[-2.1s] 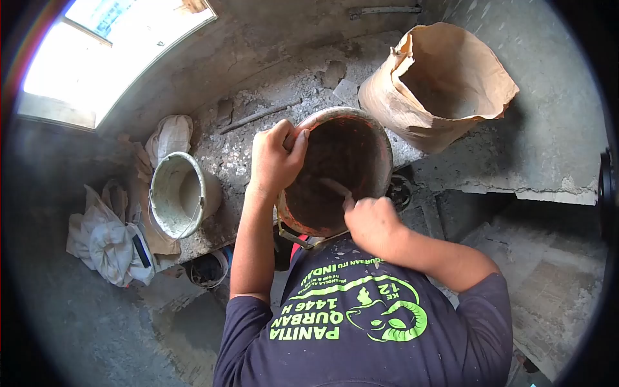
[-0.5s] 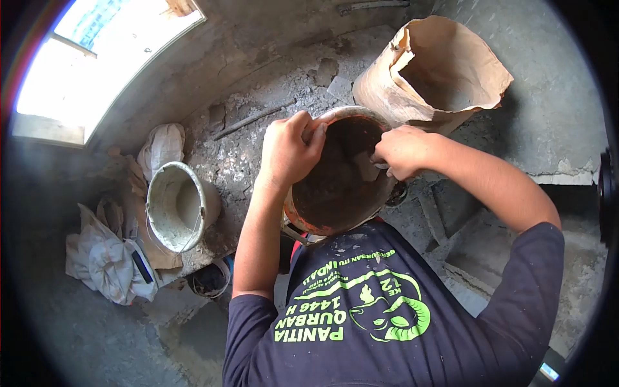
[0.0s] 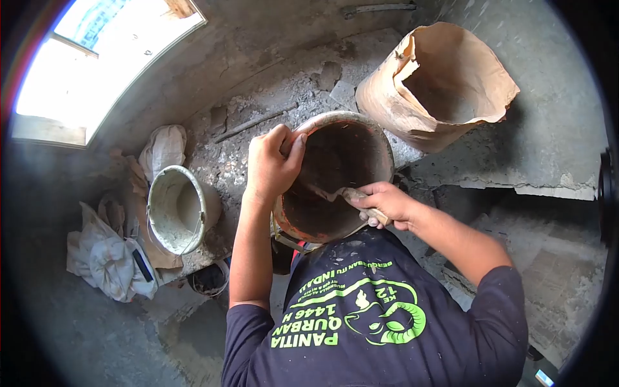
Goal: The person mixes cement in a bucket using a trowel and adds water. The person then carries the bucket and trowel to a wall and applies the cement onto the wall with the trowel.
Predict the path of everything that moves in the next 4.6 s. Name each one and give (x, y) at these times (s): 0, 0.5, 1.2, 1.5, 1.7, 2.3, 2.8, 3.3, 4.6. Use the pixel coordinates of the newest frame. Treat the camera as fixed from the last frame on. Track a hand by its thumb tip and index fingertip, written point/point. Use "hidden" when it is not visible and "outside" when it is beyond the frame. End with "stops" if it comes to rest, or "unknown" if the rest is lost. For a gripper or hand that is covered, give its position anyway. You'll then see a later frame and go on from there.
cement trowel: (340, 194) (372, 183) (369, 151) (374, 182) (345, 200) (362, 184) (379, 192) (378, 185) (336, 171)
cement-coated orange bucket: (334, 176) (340, 171) (339, 179) (340, 183) (333, 179) (333, 170) (330, 173) (329, 174) (289, 156)
left hand: (303, 137)/(290, 146) (312, 128)/(297, 135) (319, 135)/(303, 144) (323, 135)/(305, 144) (310, 137)/(295, 146) (303, 125)/(292, 132) (293, 131)/(281, 140) (289, 131)/(277, 137) (237, 133)/(236, 133)
right hand: (352, 204)/(349, 203) (392, 196)/(386, 180) (384, 173)/(386, 169) (404, 185)/(386, 177) (369, 211)/(354, 192) (393, 188)/(380, 197) (410, 198)/(389, 210) (409, 188)/(389, 200) (366, 199)/(362, 201)

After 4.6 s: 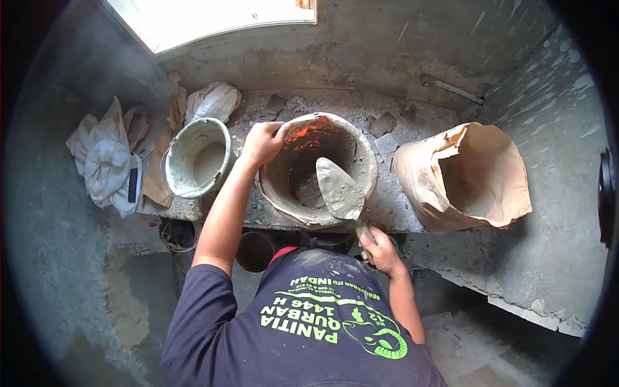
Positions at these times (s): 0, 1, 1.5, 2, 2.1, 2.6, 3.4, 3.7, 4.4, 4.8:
cement trowel: (348, 203) (363, 230) (390, 251) (351, 214) (357, 225) (403, 258) (389, 233) (329, 204) (346, 173) (298, 158)
cement-coated orange bucket: (318, 170) (322, 174) (319, 176) (317, 173) (318, 174) (319, 174) (312, 172) (304, 168) (298, 166) (298, 165)
left hand: (289, 127)/(287, 127) (287, 126)/(283, 126) (288, 127)/(283, 125) (287, 127)/(282, 126) (286, 127)/(284, 127) (286, 130)/(283, 129) (277, 136)/(274, 139) (272, 134)/(275, 139) stops
right hand: (360, 239)/(356, 240) (368, 266)/(377, 253) (384, 292)/(380, 279) (367, 248)/(369, 253) (371, 258)/(374, 262) (408, 293)/(405, 288) (382, 285)/(397, 260) (332, 265)/(345, 235) (364, 216)/(368, 200) (310, 192)/(322, 180)

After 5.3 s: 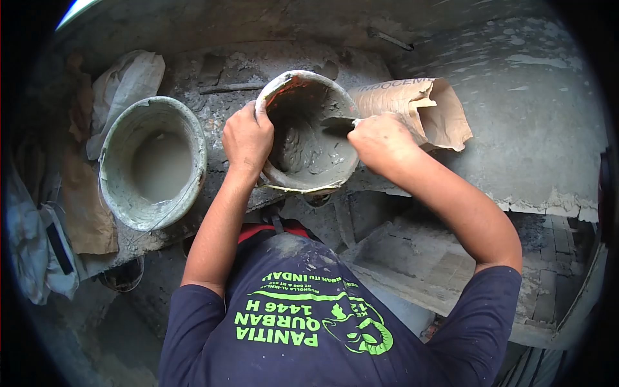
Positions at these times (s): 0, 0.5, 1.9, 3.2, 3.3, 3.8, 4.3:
cement trowel: (344, 123) (306, 119) (353, 124) (365, 143) (362, 145) (377, 157) (378, 159)
pale green water bucket: (153, 163) (153, 163) (153, 163) (147, 159) (156, 158) (146, 158) (183, 164)
left hand: (263, 103)/(259, 109) (256, 104)/(256, 111) (261, 100)/(258, 104) (114, 187)/(92, 205) (116, 166)/(95, 170) (119, 163)/(113, 154) (158, 156)/(157, 147)
right hand: (367, 144)/(367, 144) (353, 150)/(342, 138) (390, 163)/(379, 147) (384, 185)/(373, 171) (381, 188)/(371, 174) (386, 197)/(378, 186) (388, 199)/(379, 186)

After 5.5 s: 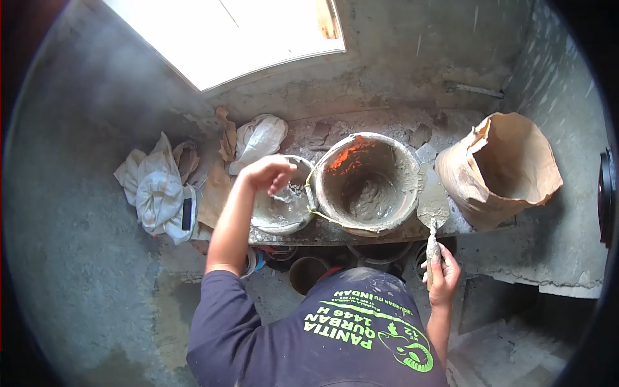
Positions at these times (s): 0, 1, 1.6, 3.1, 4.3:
cement trowel: (433, 215) (450, 222) (443, 216) (434, 210) (398, 213)
cement-coated orange bucket: (368, 184) (368, 184) (368, 184) (365, 183) (392, 200)
left hand: (294, 167)/(277, 179) (328, 166)/(338, 165) (288, 200)/(290, 200) (344, 141)/(331, 146) (397, 152)/(384, 153)
right hand: (436, 255)/(434, 244) (451, 259)/(448, 248) (445, 253)/(442, 242) (438, 254)/(439, 243) (410, 245)/(416, 234)

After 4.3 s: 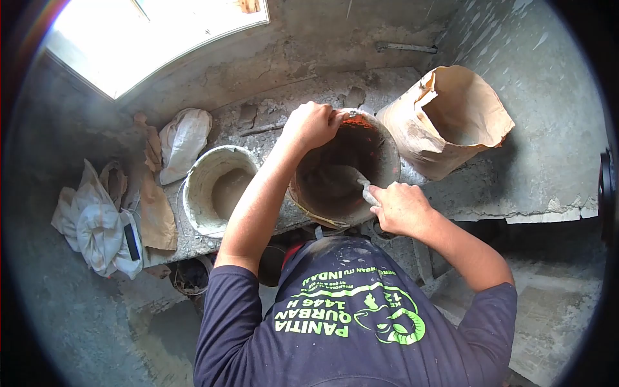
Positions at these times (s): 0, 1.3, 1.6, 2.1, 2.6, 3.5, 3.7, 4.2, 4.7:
cement trowel: (356, 181) (368, 191) (363, 194) (382, 176) hidden hidden hidden (370, 186) (373, 161)
left hand: (342, 117)/(327, 122) (348, 120)/(330, 122) (351, 122)/(331, 124) (349, 119)/(330, 122) (360, 122)/(340, 124) (346, 122)/(328, 122) stops
right hand: (378, 211)/(381, 199) (373, 191)/(380, 199) (379, 189)/(373, 198) (401, 183)/(391, 186) (394, 166)/(393, 161) (377, 170)/(373, 159) (373, 161)/(375, 154) (380, 193)/(382, 189) (388, 172)/(392, 166)

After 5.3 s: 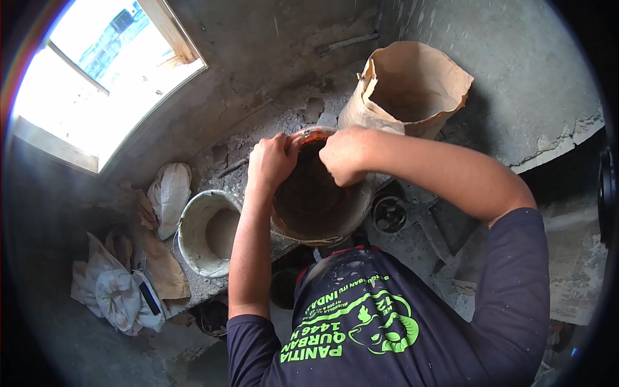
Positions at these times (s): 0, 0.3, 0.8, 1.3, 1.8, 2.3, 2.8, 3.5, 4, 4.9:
cement trowel: hidden hidden hidden (330, 194) (330, 164) (333, 164) (335, 163) (347, 167) (345, 164) (338, 173)
cement-coated orange bucket: (321, 187) (317, 185) (315, 184) (315, 183) (315, 181) (318, 186) (307, 186) (306, 182) (306, 184) (297, 179)
left hand: (298, 142)/(284, 148) (293, 140)/(280, 147) (289, 142)/(276, 149) (293, 138)/(280, 144) (288, 136)/(275, 145) (292, 139)/(278, 147) (283, 141)/(273, 149) (279, 139)/(269, 148) (277, 141)/(269, 150) (262, 145)/(260, 157)
right hand: (346, 175)/(350, 169) (353, 188)/(352, 180) (356, 182)/(355, 174) (340, 191)/(341, 195) (347, 168)/(351, 165) (340, 167)/(338, 155) (382, 177)/(362, 165) (392, 184)/(376, 173) (390, 181)/(374, 172) (377, 195)/(372, 194)

